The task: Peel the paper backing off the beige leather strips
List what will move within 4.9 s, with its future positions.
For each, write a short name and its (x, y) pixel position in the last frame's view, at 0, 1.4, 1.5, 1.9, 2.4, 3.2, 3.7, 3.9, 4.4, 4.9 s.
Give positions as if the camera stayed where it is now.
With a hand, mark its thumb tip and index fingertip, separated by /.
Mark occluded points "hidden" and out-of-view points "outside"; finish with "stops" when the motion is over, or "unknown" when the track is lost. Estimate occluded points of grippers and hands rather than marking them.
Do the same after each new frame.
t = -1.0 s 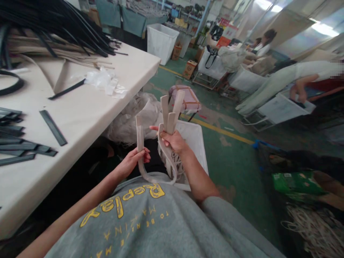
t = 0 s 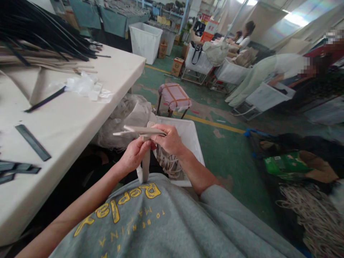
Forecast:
bunch of beige leather strips: (147, 136) (193, 122) (193, 121) (147, 139) (130, 149) (134, 154) (135, 152) (137, 150) (129, 145) (73, 144)
translucent backing strip: hidden hidden hidden hidden hidden hidden hidden (75, 86) outside outside
left hand: (152, 141)/(153, 148) (127, 162)/(123, 154) (127, 162)/(124, 155) (126, 161)/(126, 157) (53, 141)/(62, 141) (37, 98)/(22, 94) (96, 97)/(93, 96) (70, 89)/(70, 91) outside outside
right hand: (147, 133)/(147, 136) (193, 119)/(181, 127) (196, 118)/(179, 128) (142, 139)/(139, 147) (122, 152)/(126, 158) (129, 156)/(132, 164) (130, 154)/(132, 162) (133, 152)/(134, 160) (123, 148)/(126, 157) (62, 149)/(70, 160)

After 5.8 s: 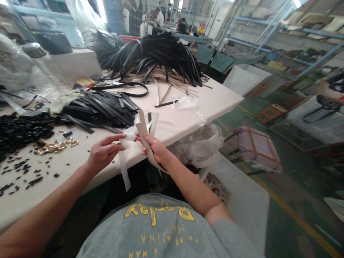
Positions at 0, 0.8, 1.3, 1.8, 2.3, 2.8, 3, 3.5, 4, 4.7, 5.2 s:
bunch of beige leather strips: (149, 142) (159, 132) (184, 140) (224, 152) (226, 145) (339, 172) (228, 184) (186, 183) (179, 176) (187, 181) (192, 183)
translucent backing strip: (125, 150) (139, 136) (158, 153) (194, 161) (196, 168) (190, 163) (185, 176) (169, 170) (168, 173) (165, 167) (166, 167)
right hand: (143, 134)/(137, 135) (152, 126)/(147, 128) (178, 142)/(166, 143) (220, 145)/(213, 144) (221, 140)/(211, 139) (313, 169)/(296, 173) (222, 188)/(221, 203) (178, 192)/(181, 199) (172, 184)/(172, 187) (187, 191)/(183, 177) (190, 191)/(185, 177)

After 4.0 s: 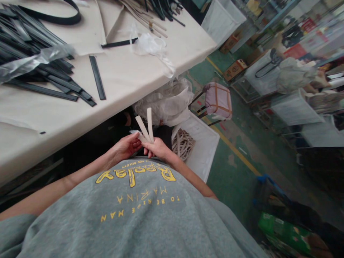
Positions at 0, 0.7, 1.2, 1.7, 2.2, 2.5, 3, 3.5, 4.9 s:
bunch of beige leather strips: (147, 135) (155, 137) (159, 138) (155, 134) (157, 131) (158, 137) (161, 133) (160, 158) (187, 125)
translucent backing strip: (135, 134) (130, 128) (132, 128) (137, 127) (147, 133) (145, 130) (150, 132) (156, 136) hidden
left hand: (139, 134)/(139, 134) (138, 134)/(140, 135) (143, 135)/(141, 137) (148, 134)/(146, 135) (154, 137)/(152, 137) (154, 137)/(152, 137) (154, 136)/(152, 137) (159, 141)/(158, 141) (168, 147)/(167, 148)
right hand: (140, 143)/(141, 146) (154, 145)/(150, 134) (156, 145)/(152, 133) (158, 141)/(153, 130) (159, 142)/(156, 130) (161, 144)/(158, 132) (158, 145)/(154, 145) (157, 153)/(154, 147) (193, 109)/(184, 115)

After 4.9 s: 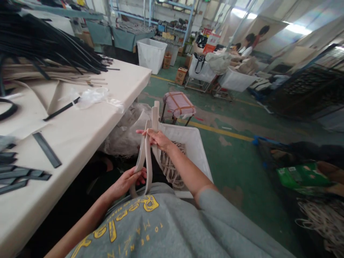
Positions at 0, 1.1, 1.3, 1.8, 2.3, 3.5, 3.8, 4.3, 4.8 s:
bunch of beige leather strips: (150, 142) (167, 129) (185, 123) (181, 136) (177, 127) (108, 176) (111, 176) (101, 170) (87, 160)
translucent backing strip: (8, 141) (8, 141) (8, 141) (8, 141) (8, 141) (8, 141) (8, 141) outside (68, 173)
left hand: (143, 172)/(146, 172) (156, 156)/(156, 164) (157, 164)/(155, 169) (131, 161)/(129, 156) (128, 167)/(125, 161) unknown
right hand: (146, 128)/(143, 136) (161, 127)/(154, 134) (174, 125)/(167, 130) (180, 134)/(178, 133) (183, 133)/(170, 140) (105, 184)/(114, 188) (108, 182)/(115, 186) (97, 175)/(102, 183) (89, 166)/(90, 175)

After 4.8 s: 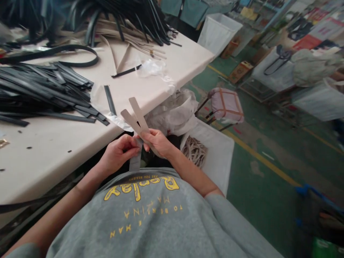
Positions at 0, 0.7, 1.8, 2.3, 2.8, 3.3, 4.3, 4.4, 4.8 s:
bunch of beige leather strips: (140, 125) (173, 124) (167, 133) (168, 150) (166, 150) (172, 150) stops
translucent backing strip: (126, 129) (151, 125) (157, 130) (144, 133) (143, 133) (146, 131) (148, 143) (150, 144) (153, 146)
left hand: (140, 150)/(133, 149) (157, 142)/(154, 143) (168, 155)/(164, 155) (156, 140)/(157, 143) (157, 141)/(157, 143) (159, 148)/(160, 149) (164, 152)/(161, 153) stops
right hand: (141, 131)/(136, 138) (172, 127)/(164, 132) (167, 138)/(163, 143) (170, 159)/(168, 164) (170, 159)/(171, 164) (173, 159)/(169, 150) (176, 158)/(171, 147) stops

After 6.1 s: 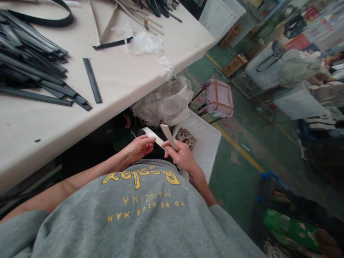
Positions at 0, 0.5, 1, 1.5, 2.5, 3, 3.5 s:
bunch of beige leather strips: (166, 140) (158, 153) (193, 176) (187, 133) (196, 119) (234, 134) (196, 155)
left hand: (156, 139)/(152, 138) (156, 142)/(153, 140) (146, 122)/(152, 120) (167, 139)/(167, 139) (190, 133)/(190, 139) (169, 141)/(170, 135) (148, 132)/(146, 126)
right hand: (165, 148)/(161, 148) (160, 149)/(155, 142) (219, 178)/(212, 179) (197, 123)/(187, 125) (216, 114)/(197, 115) (241, 131)/(225, 126) (222, 137)/(217, 133)

